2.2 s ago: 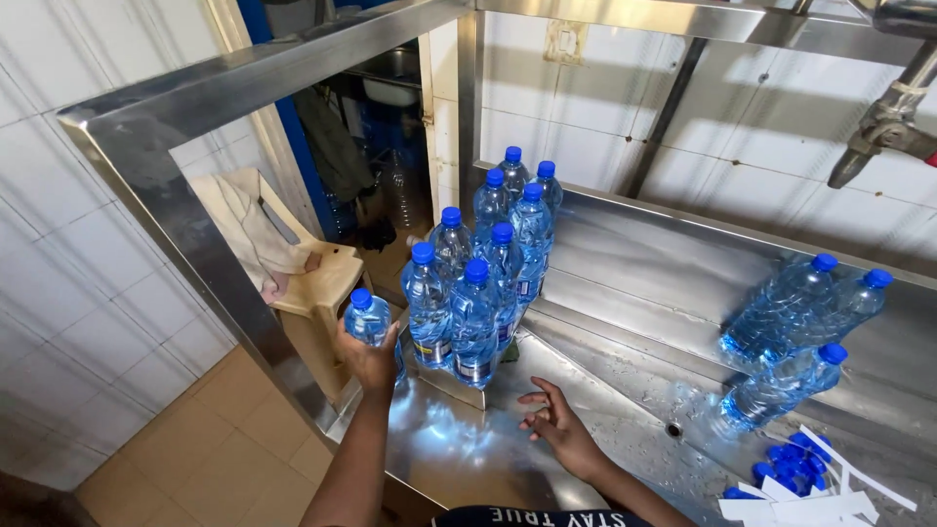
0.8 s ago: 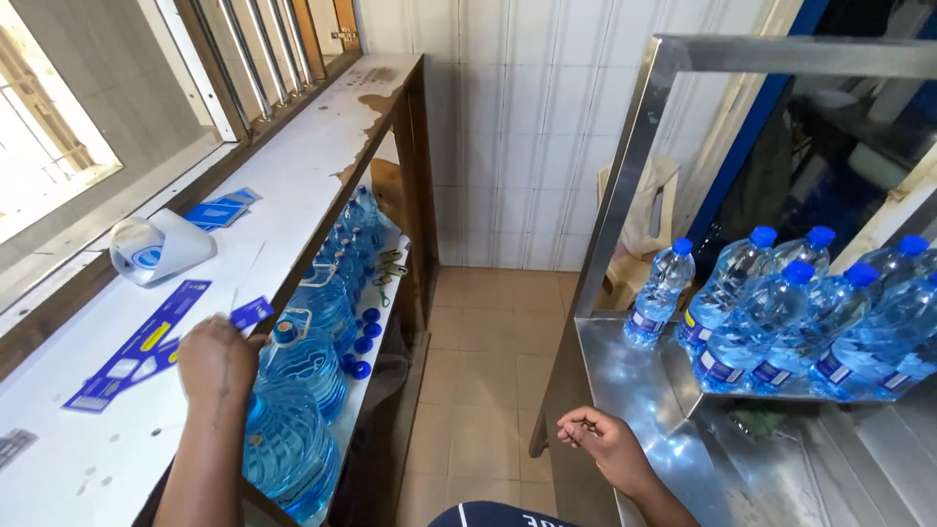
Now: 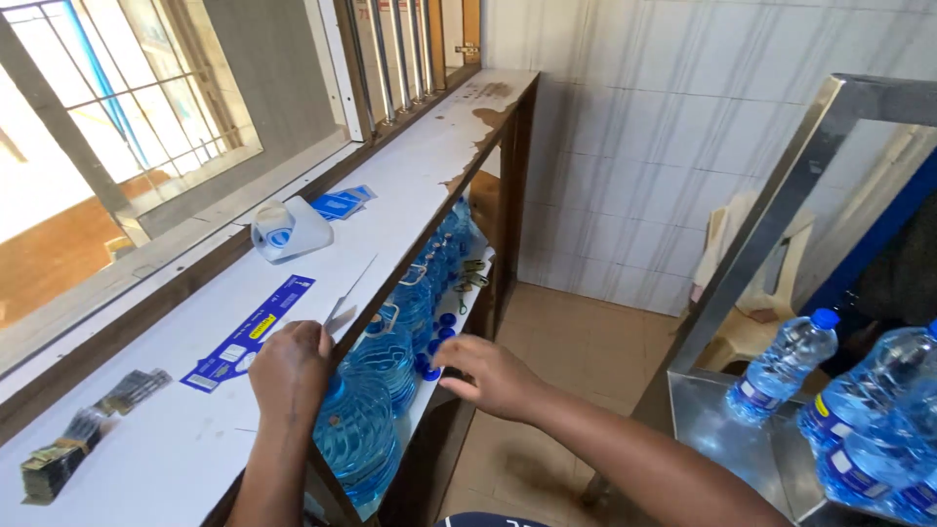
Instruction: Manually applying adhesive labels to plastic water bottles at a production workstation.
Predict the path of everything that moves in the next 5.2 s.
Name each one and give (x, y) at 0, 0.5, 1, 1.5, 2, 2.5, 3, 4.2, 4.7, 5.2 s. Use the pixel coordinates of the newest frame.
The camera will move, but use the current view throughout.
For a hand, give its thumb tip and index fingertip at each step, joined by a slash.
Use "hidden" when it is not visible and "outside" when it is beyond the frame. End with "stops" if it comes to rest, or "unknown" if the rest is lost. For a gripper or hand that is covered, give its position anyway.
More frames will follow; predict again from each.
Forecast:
blue adhesive bottle label: (340, 307) (334, 311) (451, 259) (744, 526) outside outside outside outside outside hidden
left hand: (324, 331)/(323, 338) (336, 345)/(318, 334) (450, 296)/(435, 275) (779, 520)/(772, 504) outside outside outside outside outside outside
right hand: (438, 382)/(430, 361) (353, 275)/(350, 277) (522, 284)/(528, 290) (817, 514)/(796, 507) outside outside outside outside outside unknown

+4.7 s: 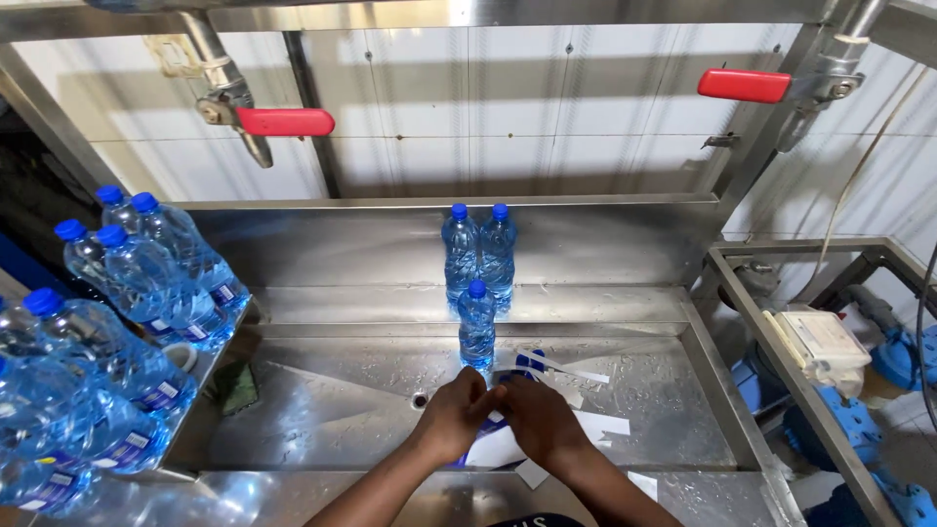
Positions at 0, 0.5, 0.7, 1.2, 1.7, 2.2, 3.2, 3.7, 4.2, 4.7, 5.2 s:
water bottle with blue cap: (476, 328) (478, 326) (468, 338) (373, 377) (277, 410) (330, 458) (276, 443) (274, 451) (279, 459) (254, 480) (250, 493)
blue adhesive bottle label: (488, 422) (572, 393) (566, 384) (461, 442) (363, 493) (410, 389) (334, 511) (333, 510) outside outside outside
left hand: (503, 386)/(481, 402) (507, 348)/(465, 324) (487, 348)/(463, 331) (346, 362)/(373, 353) (231, 415)/(282, 379) (283, 436)/(324, 425) (215, 425)/(293, 397) (212, 431)/(291, 404) (211, 442)/(300, 407) (179, 467)/(275, 432) (181, 470)/(260, 437)
right hand: (502, 404)/(501, 411) (609, 385)/(611, 394) (623, 389)/(620, 380) (529, 402)/(526, 396) (422, 428)/(424, 424) (473, 365)/(469, 364) (393, 434)/(389, 430) (390, 435)/(386, 431) (379, 445)/(380, 443) (350, 461)/(340, 426) (302, 448)/(250, 497)

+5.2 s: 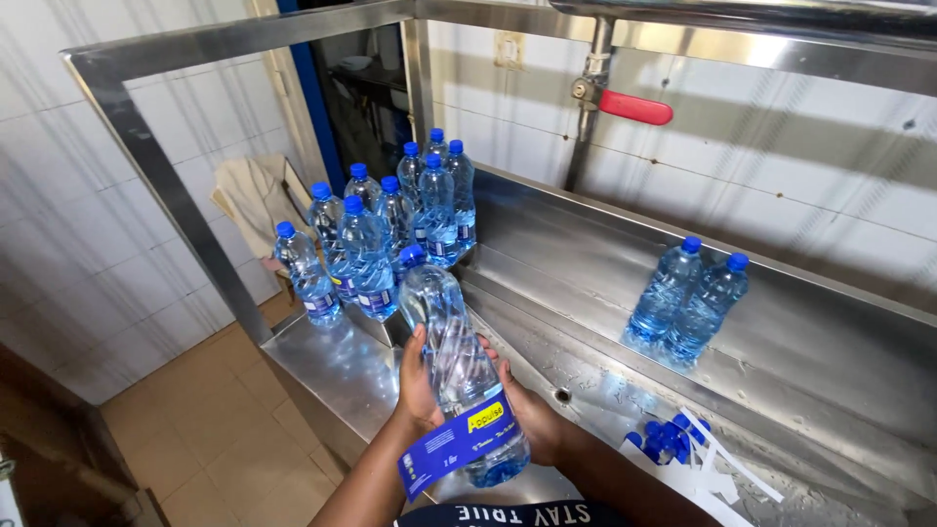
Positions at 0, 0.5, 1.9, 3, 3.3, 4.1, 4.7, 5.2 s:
water bottle with blue cap: (458, 366) (434, 356) (227, 291) (250, 310) stops
blue adhesive bottle label: (466, 436) (482, 407) hidden (264, 344) stops
blue adhesive bottle label: hidden hidden hidden outside outside hidden (411, 435) (461, 430)
left hand: (422, 327)/(473, 336) (437, 336)/(436, 314) (326, 327)/(278, 315) outside outside unknown
right hand: (502, 358)/(446, 374) (456, 345)/(435, 356) (286, 340)/(294, 326) (284, 371)/(288, 367) (244, 442)/(243, 429) (325, 471)/(320, 471) (391, 405)/(380, 410) (474, 406)/(475, 395)

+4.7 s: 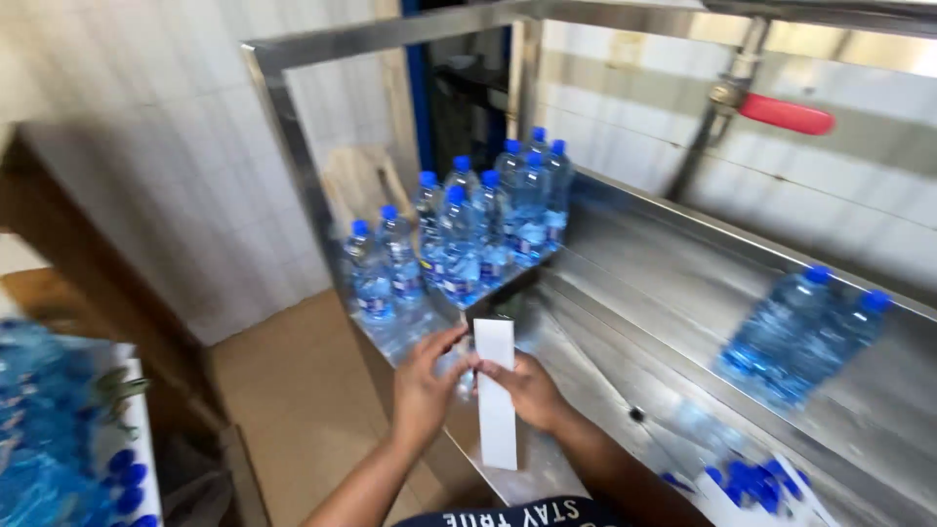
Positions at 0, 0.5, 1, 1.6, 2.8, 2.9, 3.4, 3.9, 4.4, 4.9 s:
blue adhesive bottle label: (496, 392) (541, 396) (561, 395) (562, 378) (564, 393) (549, 405) (594, 389) (600, 404) (733, 421) (792, 442)
white label backing strip: hidden hidden hidden hidden hidden hidden (632, 374) (741, 491) hidden hidden
left hand: (472, 362)/(468, 338) (541, 363)/(544, 359) (570, 379)/(567, 370) (555, 373)/(557, 365) (563, 385)/(562, 382) (564, 383)/(565, 383) (571, 388)/(563, 398) (615, 350)/(608, 360) (717, 385)/(719, 375) (757, 409)/(762, 395)
right hand: (483, 362)/(472, 366) (558, 376)/(558, 367) (569, 374)/(562, 377) (569, 374)/(561, 375) (573, 379)/(560, 358) (565, 382)/(550, 369) (657, 375)/(642, 370) (831, 516)/(807, 515) (729, 464)/(737, 462) outside/(828, 490)

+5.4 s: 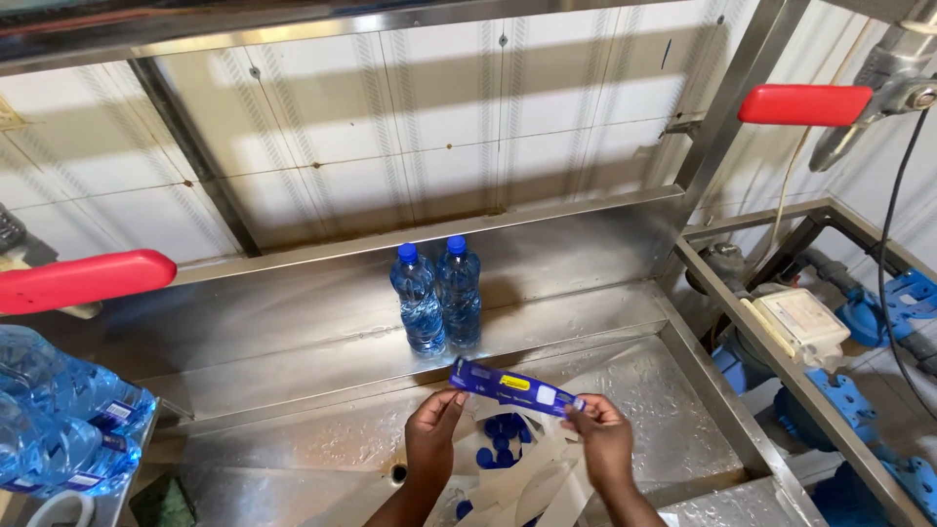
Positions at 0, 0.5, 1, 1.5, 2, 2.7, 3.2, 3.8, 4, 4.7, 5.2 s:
water bottle with blue cap: (417, 300) (418, 297) (387, 357) (272, 506) outside outside outside outside outside outside outside
blue adhesive bottle label: (515, 388) (566, 432) (516, 475) outside outside outside outside outside outside outside outside
left hand: (459, 395)/(468, 393) (449, 316)/(408, 293) (393, 358)/(386, 344) (262, 488)/(297, 451) outside outside outside outside outside outside outside
right hand: (567, 410)/(569, 403) (608, 415)/(605, 412) (590, 434)/(587, 436) (440, 503)/(440, 492) outside outside outside outside outside outside outside

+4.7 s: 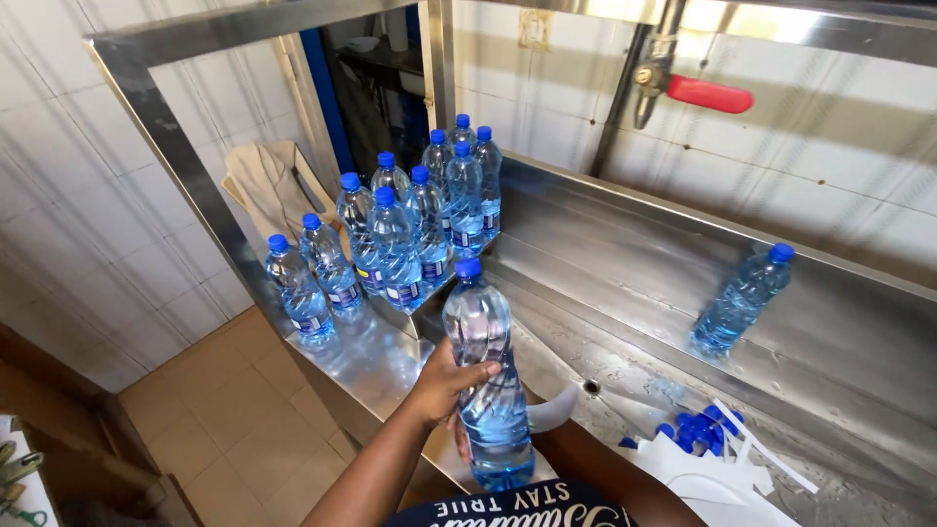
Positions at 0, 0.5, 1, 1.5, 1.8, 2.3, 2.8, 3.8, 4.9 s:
water bottle with blue cap: (486, 378) (360, 325) (352, 318) (342, 291) (328, 292) stops
blue adhesive bottle label: (520, 422) (396, 373) (371, 351) (351, 334) (341, 324) stops
blue adhesive bottle label: hidden hidden hidden hidden hidden outside outside (490, 406) (505, 411)
left hand: (499, 369)/(482, 335) (393, 310)/(338, 322) (380, 326)/(338, 310) (367, 319)/(336, 289) (315, 367)/(310, 358) outside outside (475, 365)/(478, 355) (495, 390)/(493, 386)
right hand: (493, 338)/(466, 352) (414, 335)/(398, 341) (365, 346)/(371, 339) (362, 323)/(370, 309) (370, 337)/(377, 338) (316, 410)/(317, 416) (349, 432)/(349, 440) (497, 383)/(494, 374) (502, 369)/(503, 358)

